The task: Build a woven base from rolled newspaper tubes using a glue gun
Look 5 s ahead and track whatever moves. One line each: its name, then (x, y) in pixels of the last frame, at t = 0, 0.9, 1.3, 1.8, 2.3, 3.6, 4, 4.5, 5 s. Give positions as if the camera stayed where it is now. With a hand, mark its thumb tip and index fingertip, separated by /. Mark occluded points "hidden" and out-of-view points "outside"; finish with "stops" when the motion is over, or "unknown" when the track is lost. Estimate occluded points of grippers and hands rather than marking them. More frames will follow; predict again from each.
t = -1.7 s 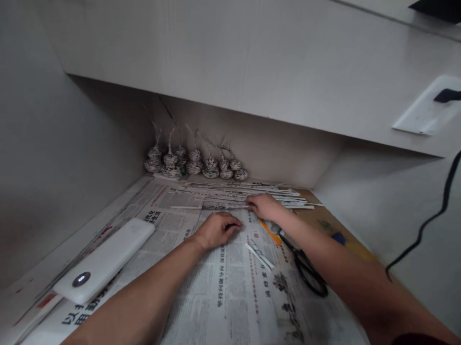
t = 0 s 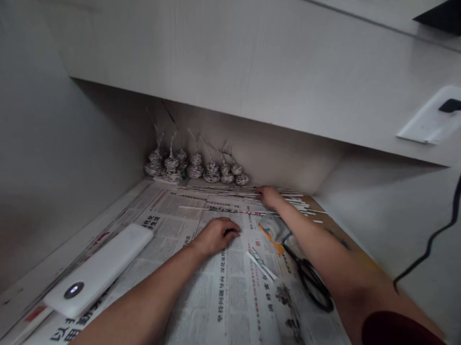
bundle of rolled newspaper tubes: hidden (246, 191) (248, 187) (242, 179) (239, 178) (198, 217) (457, 144) (383, 165) (250, 198)
left hand: (237, 234)/(242, 233) (237, 234)/(242, 232) (237, 234)/(242, 232) (236, 233)/(242, 232) (238, 233)/(241, 232) (226, 220)/(230, 219) (228, 222)/(230, 220) (229, 223)/(231, 222) (231, 224)/(233, 224)
right hand: (257, 197)/(255, 194) (260, 192)/(255, 189) (258, 191)/(256, 189) (260, 185)/(258, 183) (262, 186)/(262, 184) (301, 328)/(291, 323) (334, 228)/(335, 203) (280, 259)/(276, 248) outside

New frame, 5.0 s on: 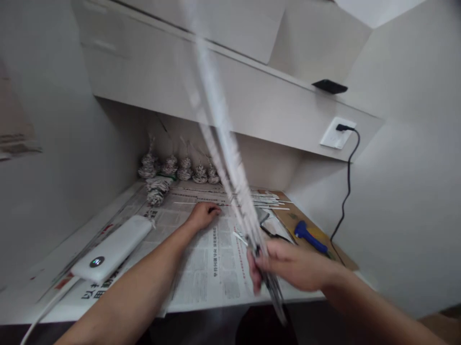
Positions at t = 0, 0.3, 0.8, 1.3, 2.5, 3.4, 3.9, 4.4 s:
bundle of rolled newspaper tubes: (234, 177) (231, 241) (243, 250) (242, 249) (239, 257) (240, 245) (243, 251) (236, 249)
single rolled newspaper tube: hidden hidden hidden hidden hidden (240, 226) (246, 225) (231, 196)
left hand: (220, 211)/(222, 212) (217, 196)/(224, 203) (216, 194)/(218, 187) (210, 189)/(213, 185) (200, 188)/(203, 193) (188, 189)/(193, 192) (189, 191)/(193, 193) (193, 190)/(197, 192)
right hand: (256, 259)/(257, 273) (267, 320)/(271, 329) (277, 316)/(276, 329) (276, 307)/(275, 329) (259, 279)/(259, 288) (259, 245)/(254, 237) (256, 235)/(257, 240) (232, 204)/(232, 201)

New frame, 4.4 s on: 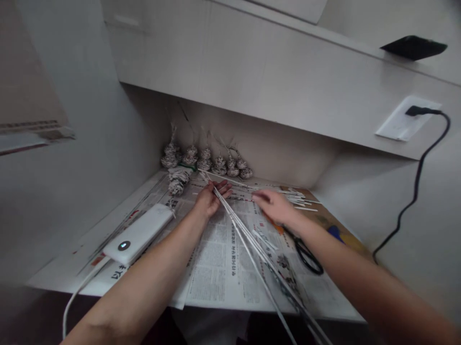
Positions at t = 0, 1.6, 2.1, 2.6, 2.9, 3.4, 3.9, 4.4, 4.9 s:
bundle of rolled newspaper tubes: (256, 249) (257, 258) (254, 253) hidden hidden hidden hidden (249, 241) (262, 256)
woven newspaper gourd: (178, 179) (178, 179) (175, 174) (182, 160) (181, 159) (180, 161) (179, 160) (185, 160) (185, 160)
left hand: (211, 182)/(216, 185) (221, 191)/(225, 191) (226, 191)/(231, 192) stops
right hand: (254, 201)/(252, 197) (240, 218)/(235, 214) (180, 186)/(168, 184) (180, 147)/(183, 154) (177, 146)/(184, 156) (175, 147)/(181, 152) (179, 151)/(186, 150) (192, 154)/(193, 155) (237, 168)/(231, 176)

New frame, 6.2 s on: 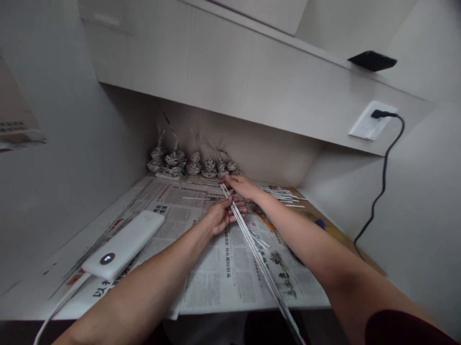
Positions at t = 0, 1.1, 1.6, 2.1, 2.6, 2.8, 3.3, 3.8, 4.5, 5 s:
bundle of rolled newspaper tubes: (256, 254) (257, 255) (257, 255) (255, 254) (259, 254) (261, 257) (263, 258) (263, 264) stops
left hand: (233, 198)/(237, 200) (233, 198)/(238, 201) (233, 198)/(238, 202) (228, 193)/(232, 196) (229, 193)/(229, 188) (227, 192)/(225, 185) (214, 186)/(220, 185) (228, 194)/(223, 184) stops
right hand: (224, 175)/(220, 184) (226, 173)/(219, 184) (226, 174)/(219, 184) (240, 208)/(240, 215) (241, 227)/(239, 237) (242, 229)/(240, 239) (244, 231)/(243, 242) (243, 235)/(242, 245) stops

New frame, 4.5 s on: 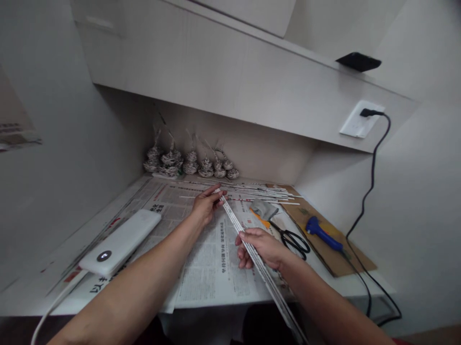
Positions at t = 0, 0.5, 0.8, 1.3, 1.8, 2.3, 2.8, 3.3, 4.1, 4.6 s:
bundle of rolled newspaper tubes: (257, 261) (256, 261) (257, 262) (264, 270) (264, 274) (265, 273) (258, 262) (256, 259) (268, 261) (254, 245)
left hand: (222, 192)/(220, 185) (221, 193)/(218, 184) (221, 193)/(219, 185) (218, 192)/(216, 185) (214, 191)/(212, 183) (213, 190)/(212, 183) (212, 190)/(209, 182) (212, 189)/(209, 181) (214, 184)/(222, 190) (229, 196)/(236, 199)
right hand: (238, 232)/(237, 242) (238, 231)/(235, 242) (238, 232)/(235, 243) (241, 237)/(238, 248) (248, 251)/(246, 262) (251, 253)/(247, 264) (253, 255)/(250, 268) (253, 254)/(250, 267) (250, 235)/(250, 246) (232, 211)/(230, 219)

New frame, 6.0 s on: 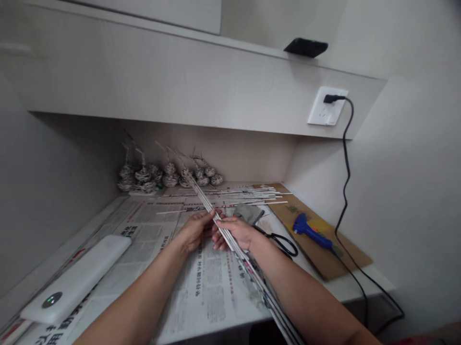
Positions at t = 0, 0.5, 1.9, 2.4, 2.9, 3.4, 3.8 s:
bundle of rolled newspaper tubes: (236, 249) (231, 249) (227, 251) (228, 253) (229, 254) (227, 254) (229, 258)
left hand: (216, 210)/(223, 214) (215, 211)/(218, 216) (206, 210)/(209, 212) (203, 208)/(207, 209) (207, 208)/(209, 210) stops
right hand: (217, 222)/(213, 230) (213, 225)/(210, 234) (210, 230)/(205, 242) (212, 230)/(205, 241) (211, 233)/(208, 244) (211, 234)/(207, 244) (211, 238)/(208, 248)

